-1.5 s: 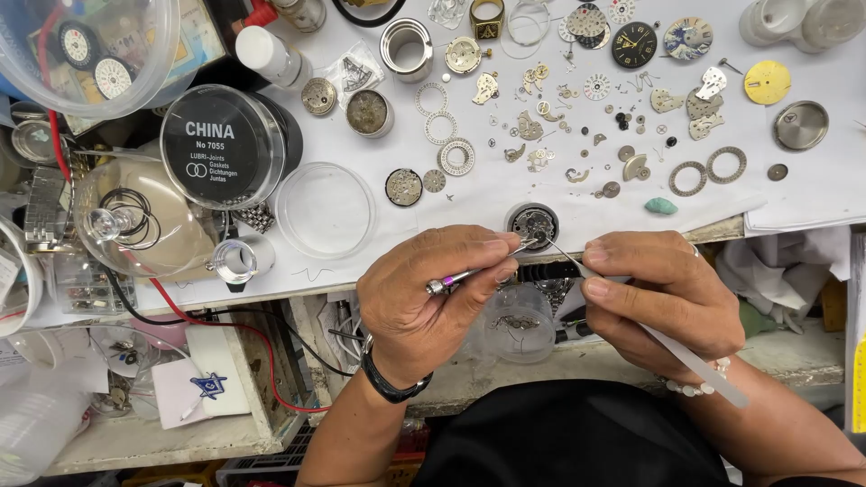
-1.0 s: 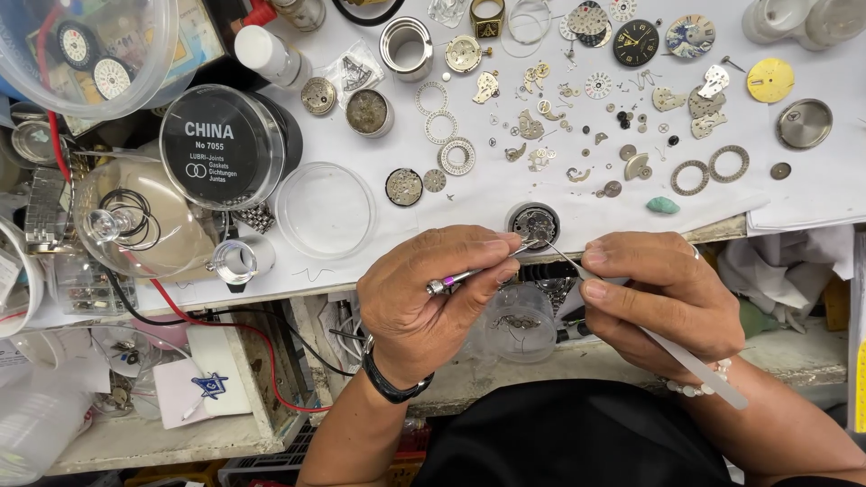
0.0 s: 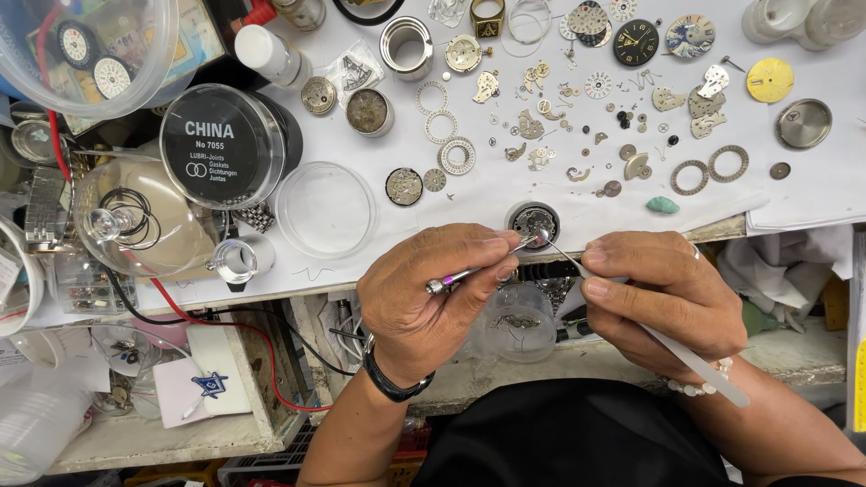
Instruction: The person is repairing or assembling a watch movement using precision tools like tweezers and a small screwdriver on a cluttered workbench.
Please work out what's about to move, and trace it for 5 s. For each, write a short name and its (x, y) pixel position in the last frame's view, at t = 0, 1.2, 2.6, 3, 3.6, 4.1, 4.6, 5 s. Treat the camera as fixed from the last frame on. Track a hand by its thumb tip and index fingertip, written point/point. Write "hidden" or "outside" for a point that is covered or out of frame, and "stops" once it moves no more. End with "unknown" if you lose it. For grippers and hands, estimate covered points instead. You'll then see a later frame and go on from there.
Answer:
right hand: (588, 280)/(595, 281) (592, 284)/(599, 284) (591, 279)/(596, 283) (592, 280)/(597, 284) (602, 292)/(609, 281) (595, 281)/(597, 277) (596, 267)/(596, 282) (589, 284)/(594, 277)

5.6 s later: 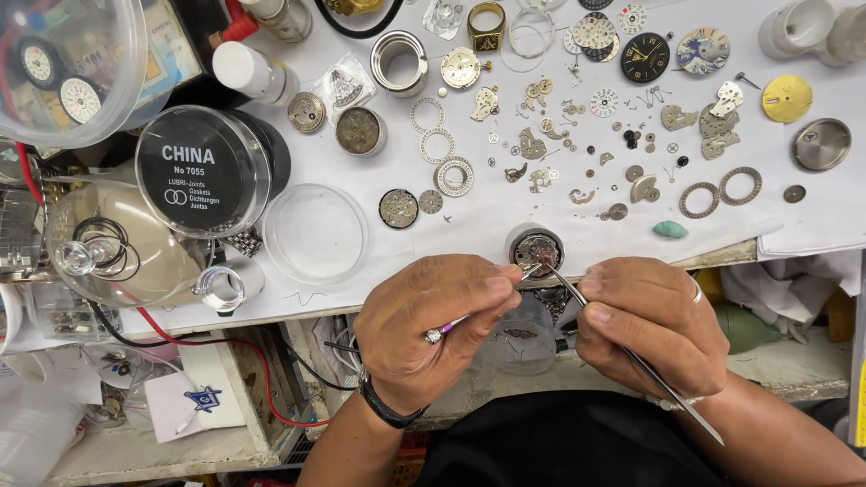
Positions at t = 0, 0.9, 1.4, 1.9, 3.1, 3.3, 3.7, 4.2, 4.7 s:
long steel tweezers: (633, 354) (639, 363) (769, 331) (715, 339) (684, 320) (677, 321) outside outside outside
left hand: (509, 297)/(500, 286) (515, 301)/(501, 289) (511, 298)/(497, 291) (514, 301)/(500, 289) (518, 305)/(507, 291) (519, 307)/(505, 294) (525, 308)/(511, 290) (507, 290)/(493, 287) (494, 285)/(484, 278)
right hand: (586, 317)/(597, 310) (587, 314)/(591, 315) (710, 274)/(745, 244) (661, 280)/(676, 280) (643, 278)/(663, 275) (636, 281)/(657, 275) outside outside outside

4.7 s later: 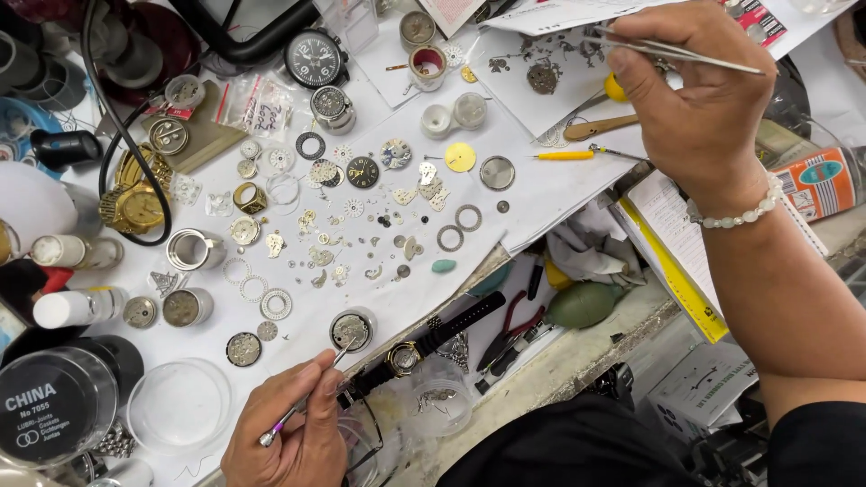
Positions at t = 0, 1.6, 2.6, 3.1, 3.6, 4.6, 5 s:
small screwdriver with purple band: (306, 395) (302, 399) (303, 394) (305, 393) (312, 364) (284, 405) (285, 404)
long steel tweezers: (681, 54) (680, 9) (637, 30) (638, 28) (557, 323) (451, 376) (452, 377)
white multitester instruction manual: (575, 12) outside (552, 11) (553, 15) (508, 97) stops
left hand: (328, 369)/(314, 368) (320, 372)/(309, 372) (322, 370)/(310, 369) (325, 368)/(313, 366) (339, 349)/(316, 341) (312, 385)/(285, 382) (313, 384)/(286, 382)
right hand: (613, 38)/(624, 30) (619, 17)/(627, 9) (605, 27)/(602, 33) (610, 23)/(603, 33) (527, 325)/(530, 311) (438, 372)/(433, 375) (441, 379)/(432, 378)

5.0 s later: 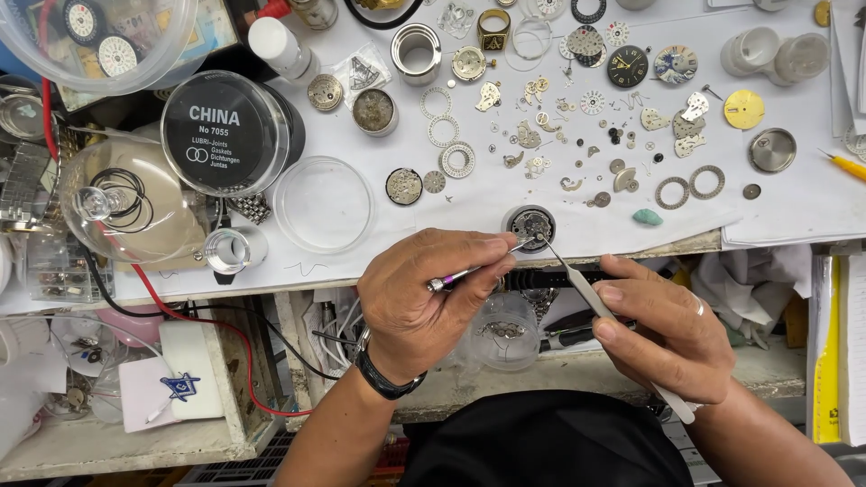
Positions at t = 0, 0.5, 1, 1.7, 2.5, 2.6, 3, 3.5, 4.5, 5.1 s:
small screwdriver with purple band: (478, 265) (479, 264) (562, 421) (563, 469) (623, 237) (619, 233) (602, 237) (590, 241) (559, 245) (558, 248)
long steel tweezers: (621, 333) (616, 332) (669, 376) (609, 481) (400, 283) (408, 284) (409, 283) (409, 286) (413, 283) (399, 282)
left hand: (511, 262)/(496, 245) (508, 261)/(497, 245) (578, 391)/(588, 364) (550, 386)/(551, 386) (495, 265)/(464, 248) (500, 268)/(473, 249) (501, 263)/(475, 247) (500, 262)/(474, 246) (504, 262)/(475, 247) (492, 261)/(462, 248)
right hand: (599, 327)/(602, 322) (600, 330)/(599, 325) (653, 419)/(652, 397) outside/(556, 466) (615, 237)/(715, 213) (612, 236)/(710, 209) (590, 240)/(683, 219) (581, 240)/(664, 235) (560, 246)/(585, 236) (550, 244)/(568, 241)

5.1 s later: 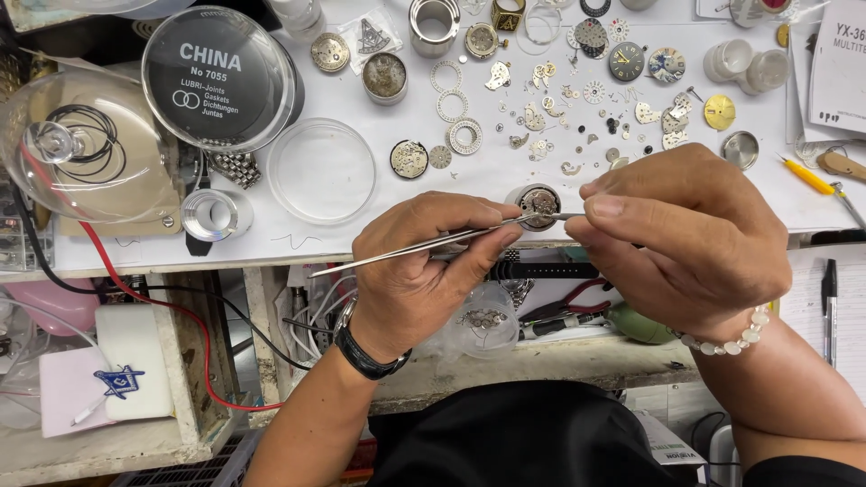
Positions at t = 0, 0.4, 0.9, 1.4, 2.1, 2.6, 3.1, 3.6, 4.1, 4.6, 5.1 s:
right hand: (574, 213)/(602, 206) (574, 216)/(609, 204) (595, 214)/(608, 196) (582, 216)/(605, 208) (582, 216)/(604, 209) (581, 216)/(598, 203) (592, 214)/(607, 199) (586, 221)/(608, 203) (604, 211)/(612, 203) (596, 208)/(607, 203) (591, 210)/(607, 200)

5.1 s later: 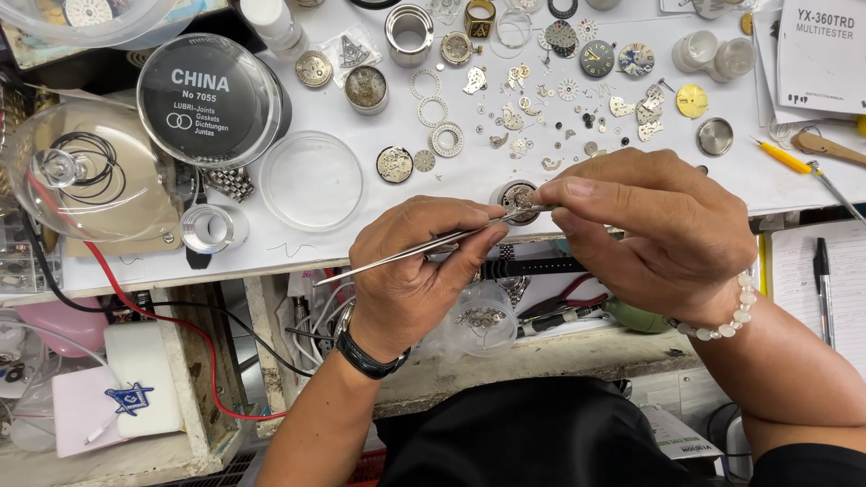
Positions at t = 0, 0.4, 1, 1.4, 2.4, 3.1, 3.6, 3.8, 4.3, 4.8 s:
small screwdriver with purple band: (552, 207) (558, 209) (561, 205) (564, 201) (637, 225) (618, 219) (595, 216) (598, 216) (593, 216) (591, 216)
right hand: (565, 200)/(575, 189) (552, 217)/(572, 197) (557, 211)/(580, 186) (569, 192)/(576, 174) (632, 218)/(625, 215) (625, 217)/(681, 185) (602, 219)/(653, 192) (604, 220)/(651, 192) (602, 218)/(645, 196) (598, 220)/(640, 194)

